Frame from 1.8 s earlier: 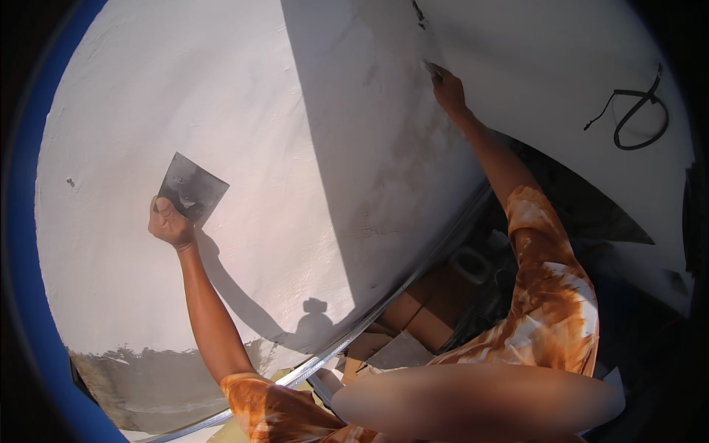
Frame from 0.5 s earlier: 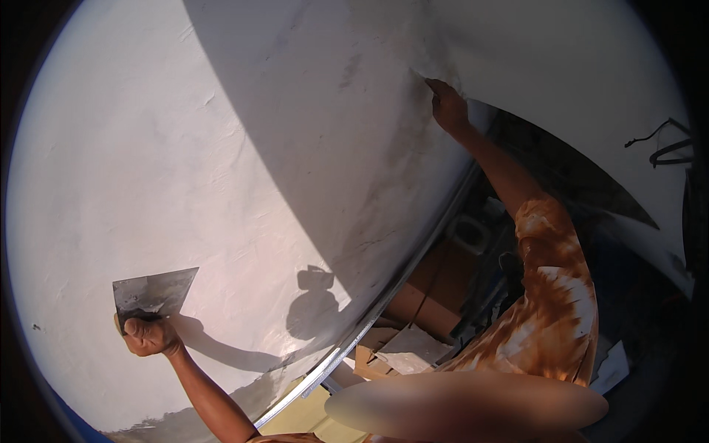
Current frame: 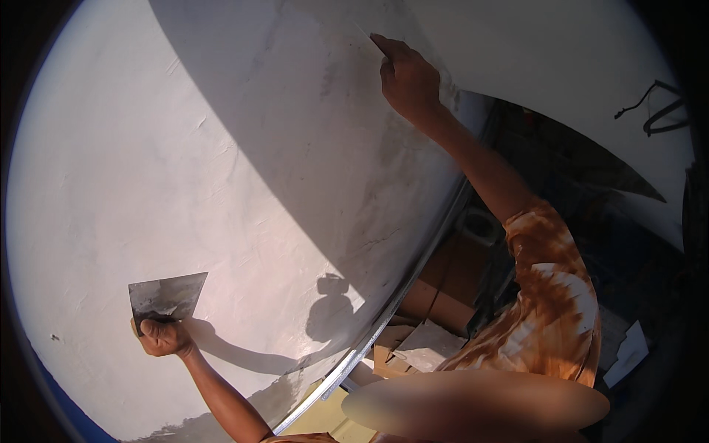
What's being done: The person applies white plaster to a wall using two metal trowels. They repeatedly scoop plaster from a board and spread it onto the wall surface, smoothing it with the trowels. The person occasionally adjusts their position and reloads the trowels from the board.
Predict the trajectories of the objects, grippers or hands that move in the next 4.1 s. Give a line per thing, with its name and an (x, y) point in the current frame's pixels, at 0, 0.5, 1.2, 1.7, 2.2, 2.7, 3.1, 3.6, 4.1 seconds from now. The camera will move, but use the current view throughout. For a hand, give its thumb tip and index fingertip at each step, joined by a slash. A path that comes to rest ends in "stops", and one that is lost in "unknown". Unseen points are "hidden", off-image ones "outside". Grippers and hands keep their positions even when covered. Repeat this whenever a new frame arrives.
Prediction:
rectangular metal trowel blade: (166, 299) (165, 297) (167, 290) (169, 285) (166, 285) (157, 266) (155, 240) (148, 214) (527, 296)
rectangular metal trowel blade: (379, 44) (409, 71) (389, 80) (410, 6) (399, 31) (489, 220) (581, 338) (568, 376) (595, 386)
right hand: (386, 63)/(373, 39) (415, 78)/(404, 59) (395, 61)/(394, 65) outside (403, 47)/(393, 28) (496, 234)/(492, 219) (580, 349)/(584, 338) (563, 381)/(567, 374) (597, 393)/(597, 382)

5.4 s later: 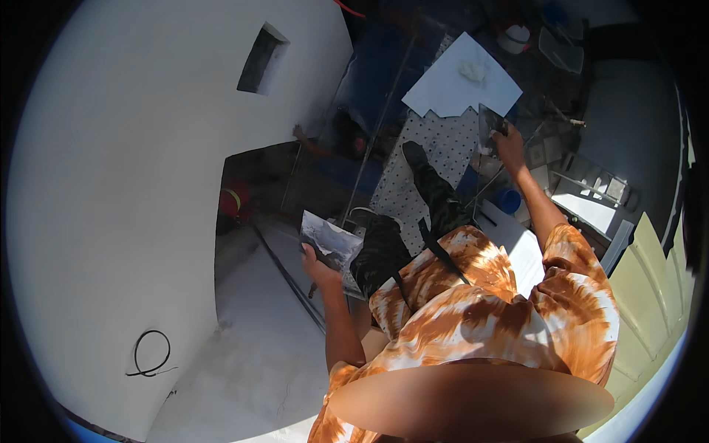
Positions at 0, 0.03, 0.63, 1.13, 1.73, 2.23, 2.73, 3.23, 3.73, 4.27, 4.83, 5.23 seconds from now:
rectangular metal trowel blade: (329, 240) (331, 237) (340, 223) (336, 210) (336, 227) (318, 234) (322, 225) (260, 251) (266, 250) (264, 252) (260, 249) (257, 242)
rectangular metal trowel blade: (491, 130) (494, 126) (399, 170) (389, 159) (377, 151) (363, 168) (379, 152) (446, 124) (456, 130) (385, 165) (380, 168) (377, 170)
left hand: (305, 244)/(311, 234) (307, 239)/(312, 230) (326, 223)/(328, 216) (322, 210)/(308, 199) (322, 223)/(326, 222) (302, 232)/(307, 229) (306, 222)/(310, 221) (244, 273)/(245, 264) (244, 259)/(242, 251) (244, 262)/(243, 254) (243, 263)/(245, 256) (245, 262)/(249, 254)
right hand: (490, 133)/(492, 128) (492, 129)/(495, 125) (406, 174)/(407, 160) (393, 155)/(396, 139) (383, 152)/(384, 151) (365, 167)/(366, 165) (385, 151)/(386, 148) (451, 124)/(451, 119) (458, 137)/(461, 131) (392, 164)/(393, 160) (385, 167)/(386, 163) (382, 170)/(384, 166)

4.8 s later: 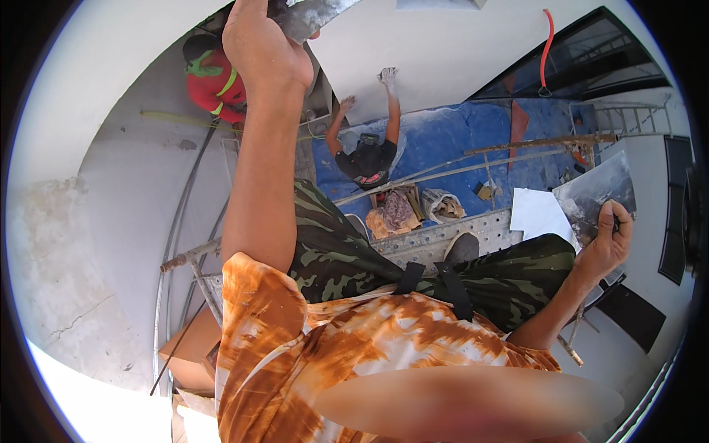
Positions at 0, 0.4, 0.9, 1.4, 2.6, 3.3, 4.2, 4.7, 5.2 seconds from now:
rectangular metal trowel blade: (310, 14) outside outside outside (233, 1) (219, 13) (262, 10) (266, 11) (298, 8)
rectangular metal trowel blade: (595, 197) (592, 196) (624, 215) (585, 267) (583, 259) (571, 243) (564, 246) (566, 243) (560, 245)
left hand: outside outside outside (209, 1)/outside outside (209, 6)/(211, 5) outside outside outside
right hand: (608, 206)/(610, 204) (605, 204)/(606, 203) (628, 229)/(648, 245) (588, 268)/(592, 270) (585, 262)/(593, 261) (571, 257)/(576, 249) (564, 257)/(567, 248) (565, 253)/(568, 245) (560, 252)/(562, 247)

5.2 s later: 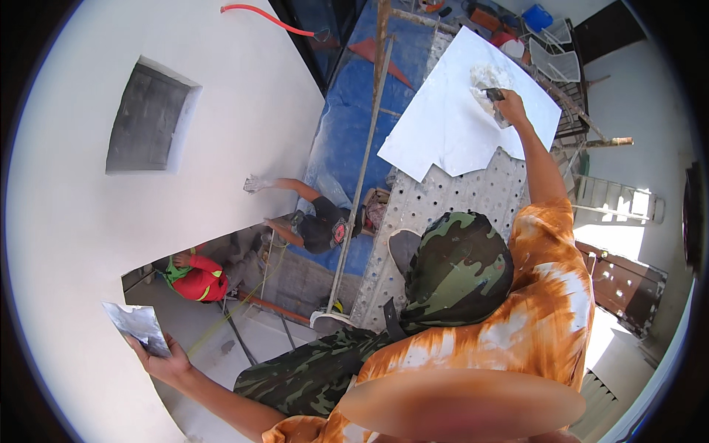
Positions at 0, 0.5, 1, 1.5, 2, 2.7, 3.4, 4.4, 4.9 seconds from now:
rectangular metal trowel blade: (137, 328) (405, 140) (417, 150) (408, 149) (389, 136) (399, 160) (371, 136) (388, 121) (436, 140)
rectangular metal trowel blade: (491, 96) (478, 134) (462, 157) (453, 150) (457, 152) (416, 138) (443, 132) (493, 121) (476, 140)
lump of white plaster: (487, 94) (475, 131) (435, 151) (420, 149) (403, 141) (416, 169) (381, 139) (409, 131) (447, 149)
left hand: (128, 334)/(128, 319) (372, 134)/(376, 125) (386, 134)/(391, 124) (385, 134)/(388, 126) (365, 123)/(370, 114) (371, 123)/(387, 124) (325, 134)/(341, 119) (338, 119)/(349, 102) (402, 119)/(424, 118)
right hand: (497, 102)/(493, 95) (492, 156)/(486, 124) (470, 171)/(459, 151) (463, 168)/(448, 150) (466, 162)/(462, 147) (447, 124)/(423, 138) (455, 155)/(445, 137) (508, 144)/(492, 126) (485, 122)/(464, 110)

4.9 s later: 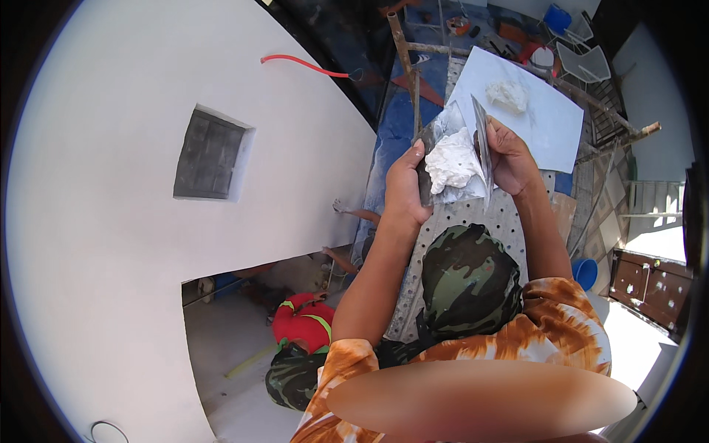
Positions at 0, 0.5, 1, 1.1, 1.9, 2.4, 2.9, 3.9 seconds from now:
rectangular metal trowel blade: (449, 155) (363, 167) (356, 168) (354, 171) (285, 195) (265, 217) (235, 340) hidden
rectangular metal trowel blade: (482, 150) (526, 151) (460, 181) (455, 179) (455, 145) (366, 229) (377, 256) (442, 196)
lump of white plaster: (452, 162) (367, 168) (369, 168) (368, 173) (287, 191) (265, 215) (240, 355) hidden
left hand: (415, 141)/(436, 137) (319, 161)/(337, 139) (306, 174)/(324, 147) (305, 176)/(325, 152) (250, 204)/(259, 181) (232, 225)/(241, 203) (195, 326)/(215, 305) unknown
right hand: (487, 130)/(468, 123) (520, 135)/(483, 140) (437, 156)/(406, 179) (430, 163)/(408, 177) (481, 155)/(475, 127) (401, 234)/(383, 227) (405, 259)/(394, 252) (440, 163)/(434, 156)

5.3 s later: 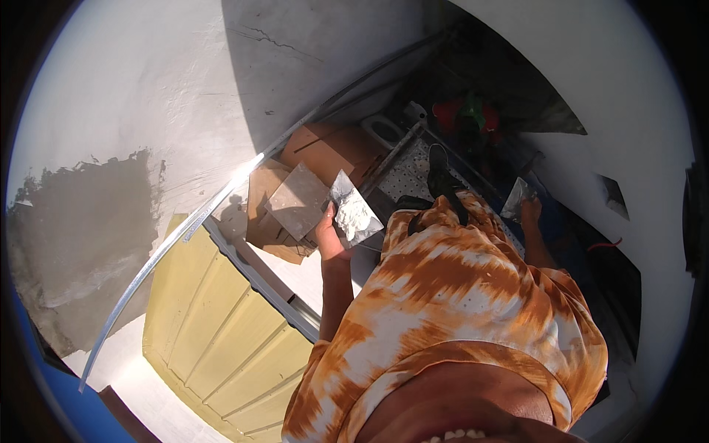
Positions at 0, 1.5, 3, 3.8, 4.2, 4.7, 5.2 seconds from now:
rectangular metal trowel blade: (353, 210) (285, 52) hidden hidden hidden hidden hidden
rectangular metal trowel blade: (516, 199) (300, 19) outside outside hidden hidden outside
lump of white plaster: (353, 217) (292, 55) hidden outside hidden hidden outside
left hand: (328, 205)/(341, 195) (269, 40)/(281, 40) unknown
right hand: (524, 197)/(528, 195) (321, 29)/(291, 30) outside outside unknown

